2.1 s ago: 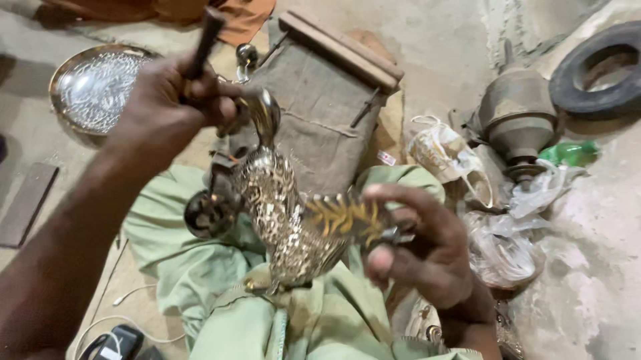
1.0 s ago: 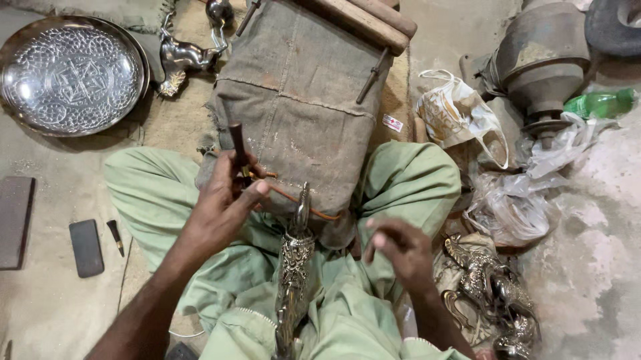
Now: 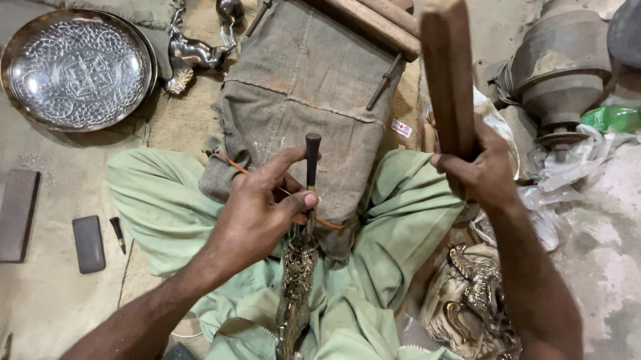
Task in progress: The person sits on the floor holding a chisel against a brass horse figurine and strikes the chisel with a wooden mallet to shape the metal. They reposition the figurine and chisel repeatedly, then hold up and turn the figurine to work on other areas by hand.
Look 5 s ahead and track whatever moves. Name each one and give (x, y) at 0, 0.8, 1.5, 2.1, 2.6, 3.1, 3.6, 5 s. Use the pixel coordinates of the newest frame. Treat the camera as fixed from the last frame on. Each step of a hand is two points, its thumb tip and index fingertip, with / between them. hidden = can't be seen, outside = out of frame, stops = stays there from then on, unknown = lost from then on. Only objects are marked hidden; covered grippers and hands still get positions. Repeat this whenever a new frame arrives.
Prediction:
dark-handled chisel: (311, 165) (313, 174) (303, 178) (319, 187) (298, 189) (307, 206) (294, 207) (273, 229)
wooden mallet stick: (450, 90) (420, 128) (422, 123) (427, 143) (421, 142) (431, 165) (420, 160) (391, 246)
left hand: (314, 198)/(310, 154) (310, 206)/(307, 160) (305, 208)/(297, 167) (294, 219)/(314, 168) (296, 219)/(290, 181) (294, 226)/(306, 187) (294, 231)/(290, 200) (289, 248)/(283, 238)
right hand: (437, 159)/(442, 131) (456, 147)/(446, 124) (469, 137)/(451, 104) (471, 167)/(461, 135) (469, 150)/(460, 116) (486, 171)/(472, 138) (482, 169)/(467, 129) (448, 230)/(437, 190)

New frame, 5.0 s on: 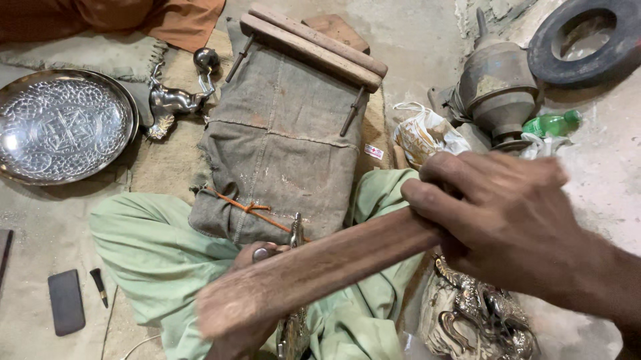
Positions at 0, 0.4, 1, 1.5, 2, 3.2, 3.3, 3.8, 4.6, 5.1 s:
dark-handled chisel: (264, 254) (266, 258) (269, 265) (262, 270) hidden hidden (265, 273) (265, 274) (255, 270) (248, 267)
wooden mallet stick: (376, 250) (412, 236) (383, 293) (380, 292) (390, 256) (410, 256) (386, 280) (388, 280) (395, 274) (418, 245)
left hand: (281, 272)/(276, 261) (276, 274)/(280, 256) (287, 269)/(269, 258) (279, 262)/(270, 248) (289, 277)/(275, 247) (287, 269)/(283, 249) (284, 264)/(277, 251) (292, 271)/(280, 250) (281, 278)/(275, 264) (271, 269)/(252, 252)
right hand: (423, 229)/(407, 195) (429, 231)/(427, 201) (422, 270)/(422, 237) (427, 275)/(439, 241) (439, 247)/(451, 229) (422, 237)/(437, 221) (417, 261)/(430, 242) (426, 267)/(431, 238) (408, 248)/(429, 230) (445, 252)/(443, 219)

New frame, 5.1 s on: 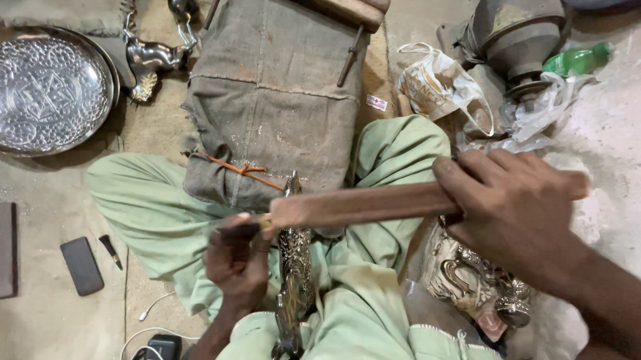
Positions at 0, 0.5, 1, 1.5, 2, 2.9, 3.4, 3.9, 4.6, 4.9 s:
engraved brass horse figurine: (294, 258) (296, 258) (287, 265) (210, 225) (259, 125) (283, 59) (280, 37) (283, 37) (300, 24) (296, 61)
dark-handled chisel: (243, 231) (267, 296) (244, 302) outside hidden outside outside outside (281, 207) (205, 162)
wooden mallet stick: (421, 200) (369, 213) (355, 226) stops
left hand: (267, 232)/(247, 215) (299, 351)/(274, 286) (290, 348)/(259, 287) (114, 168)/(21, 157) (188, 115)/outside (158, 60)/(86, 3) outside outside (269, 154)/(247, 168) (304, 193)/(285, 201)
right hand: (448, 207)/(447, 172) (349, 248)/(347, 236) (301, 279)/(275, 250) (262, 199)/(211, 199) (321, 124)/(262, 118) (275, 133)/(281, 66) (278, 110)/(288, 52) (287, 106)/(293, 57) (412, 36)/outside (406, 34)/outside

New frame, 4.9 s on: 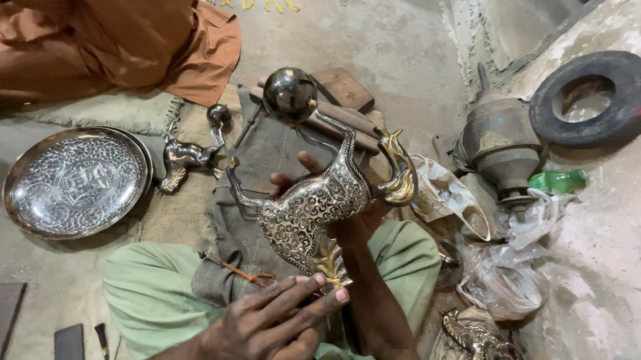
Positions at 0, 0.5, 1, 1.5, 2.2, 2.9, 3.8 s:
engraved brass horse figurine: (311, 208) (279, 213) (277, 233) stops
dark-handled chisel: (224, 288) (151, 222) (222, 150) (304, 176) (295, 186) stops
wooden mallet stick: (358, 329) (358, 329) (358, 329) (428, 267) (364, 151) (367, 139) (378, 160)
left hand: (309, 322)/(291, 327) (200, 229)/(175, 232) (238, 174)/(232, 165) (306, 202)/(302, 165) (303, 198)/(295, 165) (298, 198)/(292, 165) (304, 200)/(293, 164)
right hand: (401, 190)/(301, 156) (288, 239)/(293, 194) (370, 286)/(376, 282) (412, 272)/(429, 247) (403, 170)/(397, 157) (414, 154)/(409, 149) (419, 174)/(407, 162)

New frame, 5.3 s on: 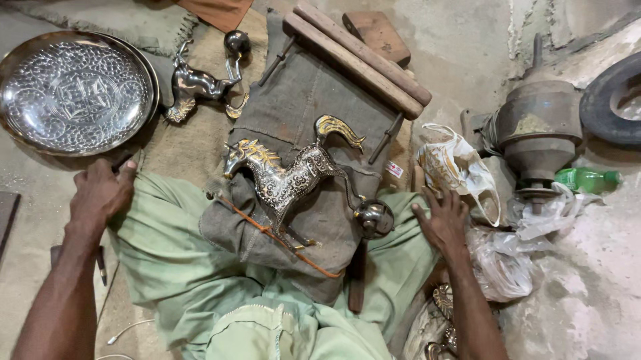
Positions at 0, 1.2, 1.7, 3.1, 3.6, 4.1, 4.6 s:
engraved brass horse figurine: (290, 183) (290, 183) (290, 183) (290, 183) (291, 180) (459, 190) (520, 283)
smooth dark brass horse figurine: (198, 85) (198, 85) (198, 85) (198, 85) (198, 85) (205, 86) (218, 76)
dark-handled chisel: (122, 160) (256, 144) (320, 171) (163, 83) hidden hidden hidden
wooden mallet stick: (358, 270) (350, 282) (432, 192) (412, 212) (389, 250) stops
left hand: (142, 150)/(115, 163) (276, 172)/(272, 141) (307, 194)/(327, 155) (189, 100)/(178, 68) (218, 116)/(183, 89) (226, 126)/(181, 81) (228, 101)/(206, 61)
right hand: (406, 201)/(424, 177) (343, 255)/(352, 235) (403, 230)/(424, 199) (402, 238)/(417, 217) (335, 200)/(342, 174) (459, 243)/(465, 234) (502, 300)/(504, 297)

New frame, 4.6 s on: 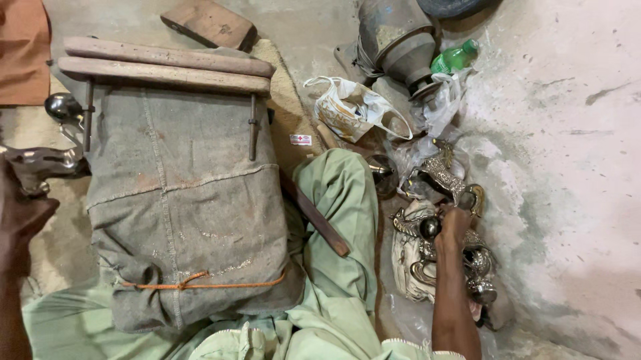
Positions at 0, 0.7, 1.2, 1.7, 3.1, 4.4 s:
engraved brass horse figurine: (448, 180) (434, 184) stops
smooth dark brass horse figurine: (42, 163) outside outside (70, 177) (68, 181) (79, 158)
dark-handled chisel: hidden hidden hidden hidden (265, 68) (207, 62)
left hand: (72, 182)/(12, 155) outside (83, 104)/(54, 73) (57, 128)/(41, 97) (47, 125)/outside (59, 118)/(18, 126)
right hand: (445, 200)/(445, 197) (395, 155)/(386, 159) (298, 147)/(299, 135) (45, 174)/outside (261, 60)/(270, 51) (172, 101)/(157, 82)

